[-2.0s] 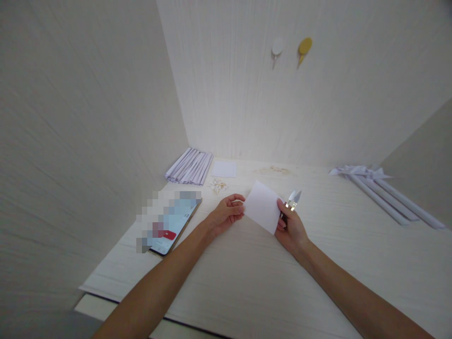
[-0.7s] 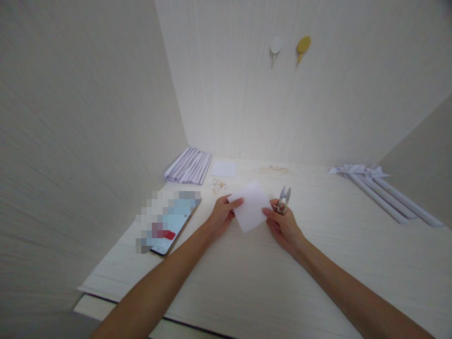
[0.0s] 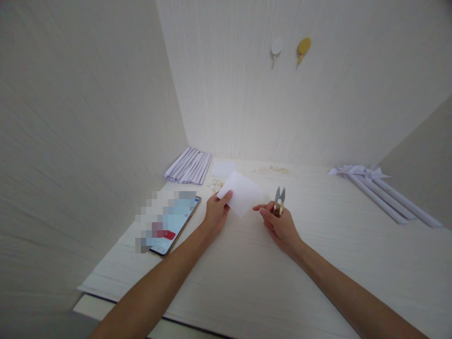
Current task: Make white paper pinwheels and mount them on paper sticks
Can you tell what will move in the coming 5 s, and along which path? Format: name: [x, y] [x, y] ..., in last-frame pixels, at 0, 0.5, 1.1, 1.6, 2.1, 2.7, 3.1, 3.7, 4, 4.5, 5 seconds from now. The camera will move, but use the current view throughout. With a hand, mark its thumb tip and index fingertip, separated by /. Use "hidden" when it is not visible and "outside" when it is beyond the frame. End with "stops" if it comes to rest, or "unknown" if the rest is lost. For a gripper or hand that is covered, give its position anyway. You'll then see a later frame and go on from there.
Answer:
white paper square: [239, 194] [252, 196] [251, 199] [246, 205] [244, 202] [249, 197] [248, 196] [258, 191] [245, 187] [235, 181] [234, 180]
small thread snips: [278, 204] [278, 205] [275, 206] [271, 209] [277, 205] [283, 205] [280, 205] [286, 205] [276, 206] [258, 211] [257, 214]
left hand: [233, 191]/[231, 189] [244, 198]/[237, 195] [245, 200]/[239, 193] [235, 191]/[232, 194] [227, 191]/[227, 193] [245, 203]/[245, 201] [242, 197]/[242, 200] [251, 202]/[250, 208] [243, 194]/[244, 203] [238, 192]/[235, 197] [238, 190]/[238, 193]
right hand: [259, 209]/[268, 215] [256, 212]/[268, 217] [253, 214]/[268, 219] [250, 220]/[265, 221] [256, 212]/[269, 217] [259, 208]/[272, 214] [257, 210]/[269, 215] [260, 208]/[273, 213] [261, 205]/[264, 212] [257, 209]/[250, 212] [257, 207]/[250, 217]

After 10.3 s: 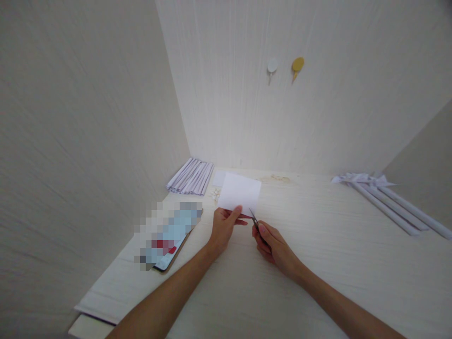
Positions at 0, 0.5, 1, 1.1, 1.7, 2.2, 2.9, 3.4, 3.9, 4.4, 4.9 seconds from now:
white paper square: [239, 194] [240, 194] [241, 194] [241, 195] [241, 195] [246, 199] [246, 199] [247, 200] stops
left hand: [244, 205]/[246, 207] [245, 205]/[247, 209] [245, 205]/[248, 210] [245, 205]/[248, 209] [246, 206]/[250, 211] [250, 210]/[253, 215] [250, 211]/[253, 216] [251, 213]/[253, 217] stops

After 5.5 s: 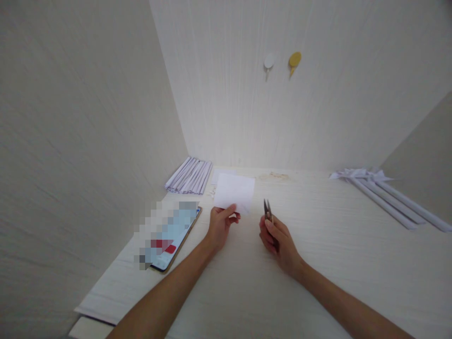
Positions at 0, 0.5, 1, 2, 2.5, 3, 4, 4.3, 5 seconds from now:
white paper square: [234, 193] [260, 216] [256, 220] [243, 201] stops
small thread snips: [269, 218] [275, 211] [274, 215] [264, 217] [256, 221] stops
left hand: [239, 206]/[238, 208] [257, 226]/[255, 231] [261, 231]/[262, 234] [245, 208]/[242, 213] [241, 204]/[241, 203] stops
right hand: [264, 218]/[264, 228] [261, 219]/[260, 223] [258, 223]/[259, 221] [263, 212]/[257, 224] [255, 221]/[262, 238] stops

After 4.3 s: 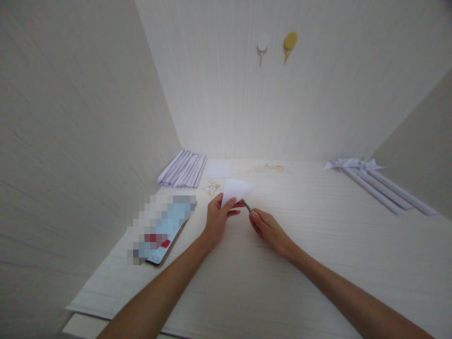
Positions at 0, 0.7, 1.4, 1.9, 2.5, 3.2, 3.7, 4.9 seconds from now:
white paper square: [236, 190] [237, 190] [232, 190] [229, 187] [242, 196] [229, 189] [229, 188] [255, 218]
small thread snips: [251, 211] [251, 211] [251, 210] [265, 205] [266, 204] [281, 197] [332, 182] [277, 199]
left hand: [238, 198]/[236, 197] [238, 198]/[237, 197] [234, 196]/[231, 196] [231, 195]/[229, 194] [244, 205]/[241, 202] [236, 203]/[239, 197] [235, 202]/[237, 197] [252, 216]/[252, 217]
right hand: [250, 211]/[256, 227] [250, 210]/[256, 227] [251, 210]/[255, 227] [268, 197]/[256, 196] [270, 195]/[259, 197] [282, 194]/[278, 188] [320, 186]/[320, 184] [260, 204]/[260, 204]

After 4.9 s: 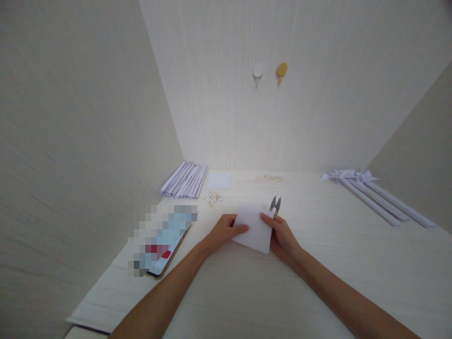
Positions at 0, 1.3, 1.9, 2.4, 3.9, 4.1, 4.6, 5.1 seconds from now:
white paper square: [253, 229] [245, 208] [229, 194] [228, 195] [232, 198] [233, 199] [237, 201] [237, 200]
small thread snips: [274, 210] [268, 215] [252, 229] [252, 230] [250, 227] stops
left hand: [250, 227]/[250, 228] [244, 216]/[242, 233] [234, 206]/[235, 208] [233, 206]/[238, 209] [237, 207]/[241, 211] [239, 208]/[243, 212] [242, 212]/[244, 211] [241, 212]/[244, 213]
right hand: [258, 215]/[258, 215] [269, 205]/[262, 213] [252, 221]/[245, 231] [250, 222]/[245, 234] [248, 222]/[247, 237] stops

